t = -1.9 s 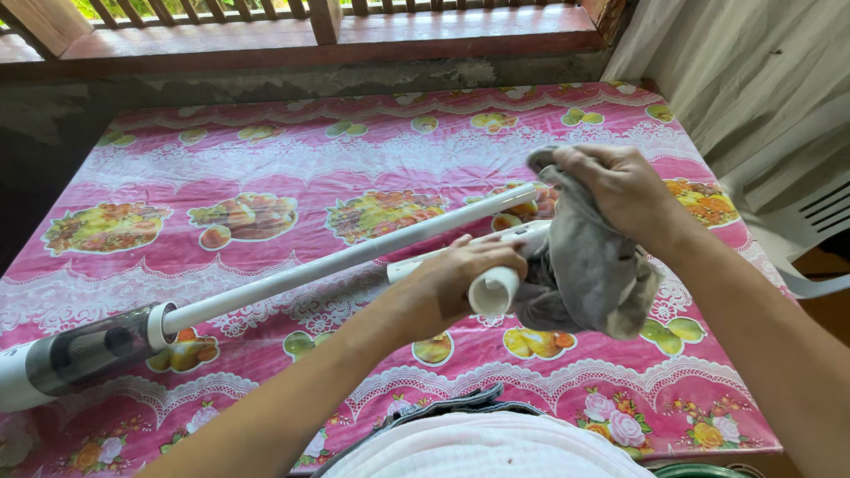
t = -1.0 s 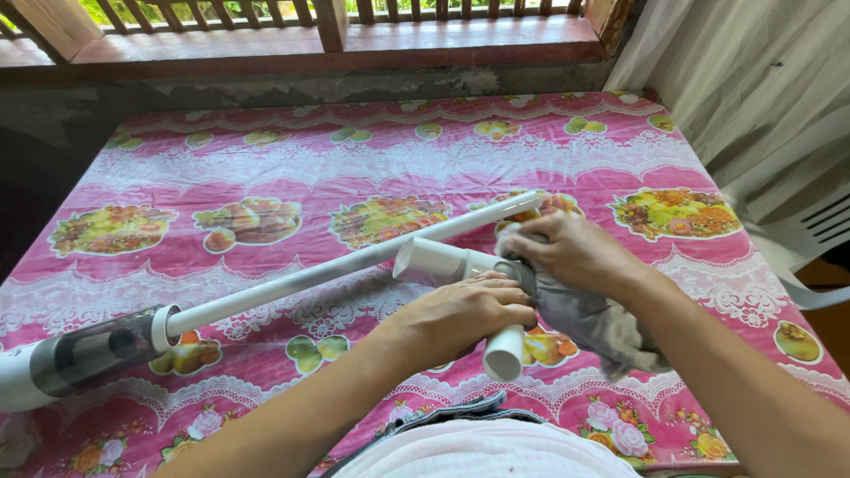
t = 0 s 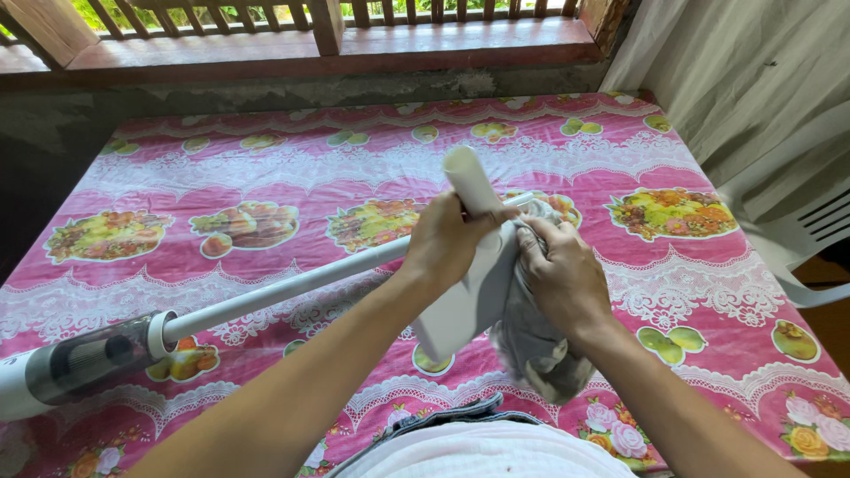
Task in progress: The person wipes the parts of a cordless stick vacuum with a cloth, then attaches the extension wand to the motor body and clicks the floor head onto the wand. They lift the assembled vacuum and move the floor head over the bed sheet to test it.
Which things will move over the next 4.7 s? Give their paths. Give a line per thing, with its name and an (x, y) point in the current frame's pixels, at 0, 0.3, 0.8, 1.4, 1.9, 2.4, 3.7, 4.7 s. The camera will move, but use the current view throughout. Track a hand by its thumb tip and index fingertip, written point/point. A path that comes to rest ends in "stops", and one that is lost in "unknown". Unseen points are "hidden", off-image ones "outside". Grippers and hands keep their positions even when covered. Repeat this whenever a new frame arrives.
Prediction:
white vacuum floor head: (475, 285) (489, 272) (489, 270) (495, 226) (487, 262) (488, 270) (480, 312) (470, 307)
grey cloth: (538, 332) (559, 309) (549, 318) (518, 334) (572, 278) (558, 314) (616, 353) (534, 325)
left hand: (508, 217)/(496, 221) (476, 169)/(475, 189) (433, 181)/(441, 205) (419, 185)/(434, 207) (391, 197)/(431, 211) (396, 195)/(433, 211) (476, 251)/(484, 249) (504, 260)/(488, 268)
right hand: (524, 236)/(526, 221) (551, 220)/(558, 201) (535, 230)/(542, 215) (480, 294)/(470, 273) (566, 194)/(562, 183) (532, 222)/(532, 200) (543, 322)/(539, 304) (509, 238)/(519, 234)

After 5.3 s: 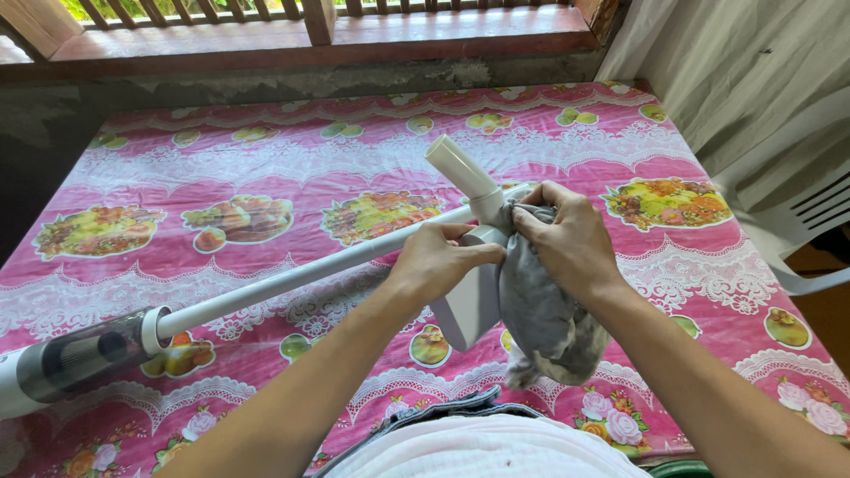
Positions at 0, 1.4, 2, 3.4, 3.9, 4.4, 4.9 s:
white vacuum floor head: (471, 292) (501, 256) (483, 242) (466, 261) (456, 246) (477, 232) (498, 204)
grey cloth: (547, 305) (564, 310) (567, 288) (521, 305) (527, 288) (539, 273) (530, 309)
left hand: (500, 255)/(488, 258) (465, 288)/(498, 248) (458, 221)/(458, 238) (461, 231)/(504, 243) (449, 226)/(469, 250) (479, 250)/(489, 260) (479, 245)/(493, 259)
right hand: (516, 213)/(524, 211) (529, 221)/(539, 212) (572, 196)/(566, 203) (489, 220)/(483, 229) (495, 190)/(484, 180) (521, 187)/(517, 179) (539, 225)/(553, 220)

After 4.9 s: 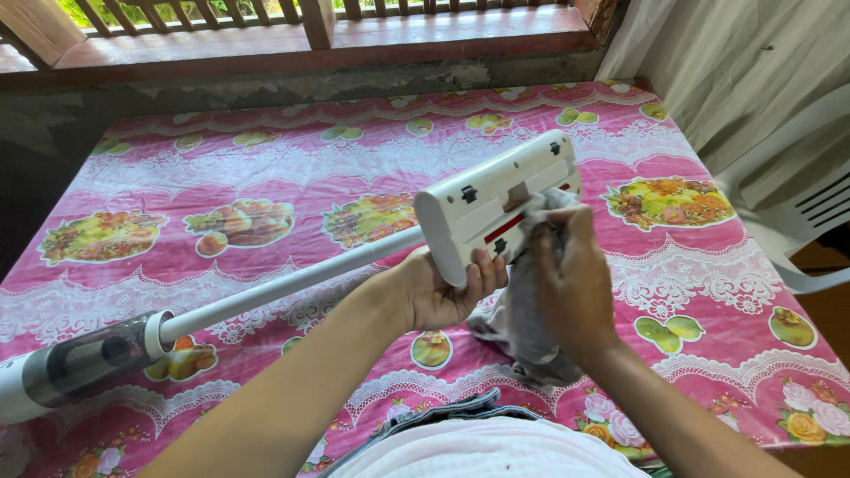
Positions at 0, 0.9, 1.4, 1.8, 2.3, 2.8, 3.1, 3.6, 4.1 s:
white vacuum floor head: (498, 206) (508, 280) (542, 280) (551, 287) (605, 258) (700, 255) (659, 261) (642, 274) (647, 276)
grey cloth: (529, 312) (610, 309) (640, 332) (704, 313) stops
white stick vacuum body with wand: (215, 312) (215, 312) (215, 312) (215, 312) (215, 312) (213, 318) (463, 227) (213, 325) (207, 326)
left hand: (480, 246)/(494, 261) (484, 247)/(489, 278) (505, 257)/(520, 280) (519, 266)/(520, 282) (575, 241)/(563, 246) (476, 243)/(467, 218) (442, 251)/(446, 221) (469, 252)/(471, 221) (474, 250)/(478, 216)
right hand: (539, 226)/(553, 221) (556, 219)/(562, 217) (603, 245)/(612, 243) (618, 252)/(625, 247) (605, 243)/(582, 254) (702, 247)/(682, 244) (662, 255)/(639, 264) (649, 271)/(648, 242) (588, 279)/(570, 259)

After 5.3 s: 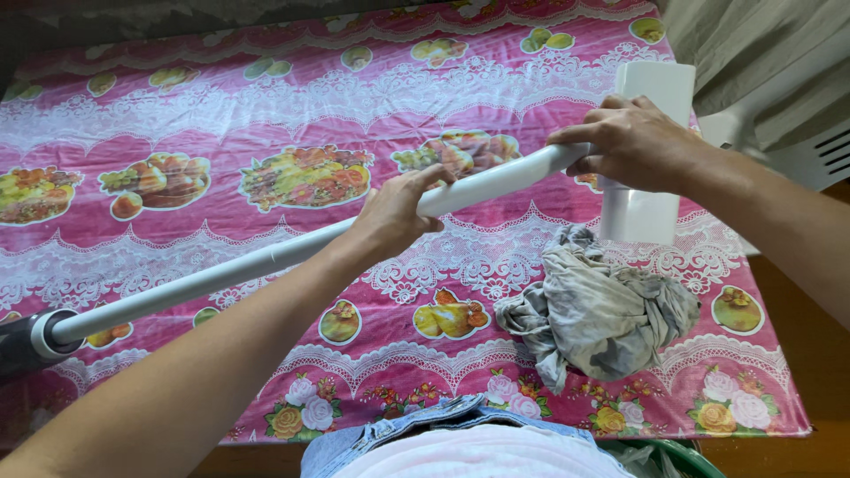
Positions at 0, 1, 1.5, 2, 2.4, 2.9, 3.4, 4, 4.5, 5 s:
white vacuum floor head: (644, 166) (630, 190) (649, 169) (662, 165) (687, 131) (671, 146) (688, 143) (691, 139) (678, 134) (686, 151)
white stick vacuum body with wand: (146, 303) (154, 314) (151, 311) (154, 313) (368, 225) (81, 333) (136, 326) (122, 336) (126, 345) (135, 338)
left hand: (445, 230)/(450, 181) (458, 233)/(462, 188) (458, 224)/(465, 173) (466, 227)/(471, 178) (471, 212)/(482, 189) (469, 215)/(479, 175) (478, 226)/(474, 194) (494, 215)/(482, 205) (493, 213)/(481, 190) (494, 214)/(487, 193)
right hand: (571, 178)/(552, 145) (586, 172)/(623, 105) (669, 134)/(653, 134) (690, 140)/(695, 147) (700, 122)/(742, 106) (686, 134)/(703, 123) (568, 196)/(535, 131) (575, 188)/(564, 175) (567, 184)/(553, 162) (573, 165)/(573, 166)

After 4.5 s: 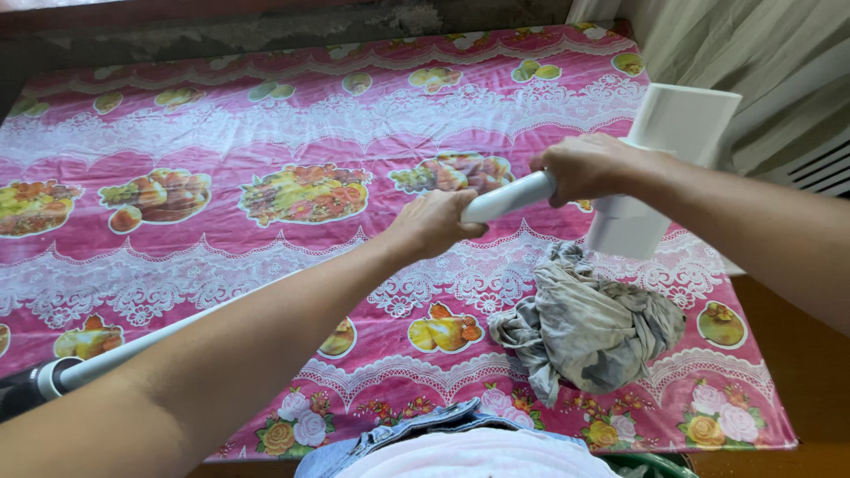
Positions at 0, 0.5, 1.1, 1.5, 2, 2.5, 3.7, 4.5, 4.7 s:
white vacuum floor head: (660, 159) (667, 175) (674, 180) (680, 178) (677, 187) (652, 191) (615, 211) (564, 187) (546, 189)
white stick vacuum body with wand: (120, 355) (130, 346) (160, 344) (139, 348) (158, 347) (147, 351) (208, 344) (281, 316) (272, 292)
left hand: (487, 232)/(475, 209) (487, 232)/(481, 213) (488, 237)/(477, 215) (488, 243)/(484, 218) (489, 248)/(480, 224) (475, 253)/(471, 219) (133, 398)/(112, 377) (112, 403)/(160, 335) (85, 360)/(144, 327)
right hand: (557, 205)/(543, 184) (562, 187)/(562, 187) (582, 212)/(575, 202) (548, 228)/(532, 200) (543, 219)/(532, 210) (542, 216)/(524, 193) (522, 230)/(508, 186) (434, 248)/(436, 258) (420, 237)/(422, 243)

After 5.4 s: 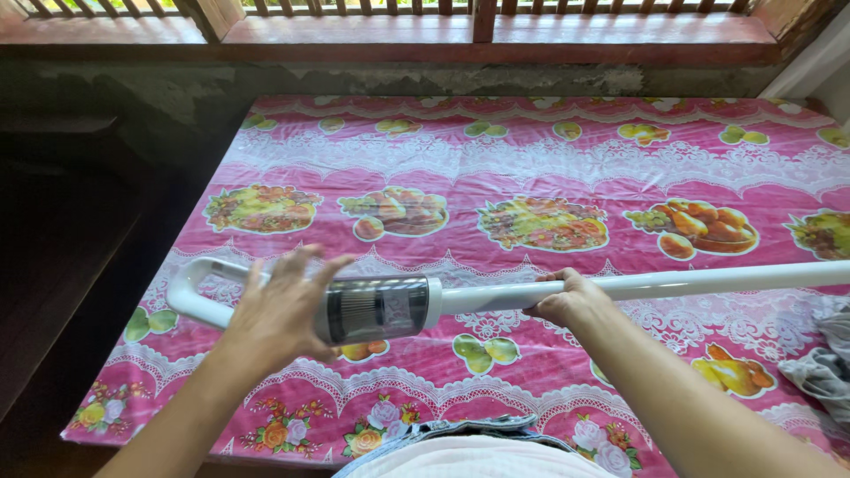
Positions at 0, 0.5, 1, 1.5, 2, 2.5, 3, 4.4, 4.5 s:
white vacuum floor head: hidden hidden hidden hidden outside (824, 146) hidden hidden hidden
white stick vacuum body with wand: (485, 297) (490, 267) (508, 221) (514, 212) (508, 238) (453, 263) (475, 264) outside outside
left hand: (335, 373)/(349, 254) (316, 325)/(265, 265) (242, 196)/(252, 216) (274, 199)/(280, 204) (293, 275)/(288, 270) (237, 302)/(235, 309) (261, 388)/(233, 339) outside outside
right hand: (548, 276)/(543, 279) (568, 228)/(573, 234) (595, 188)/(601, 193) (596, 175)/(604, 184) (579, 196)/(584, 201) (522, 221)/(517, 223) (551, 194)/(556, 206) outside outside

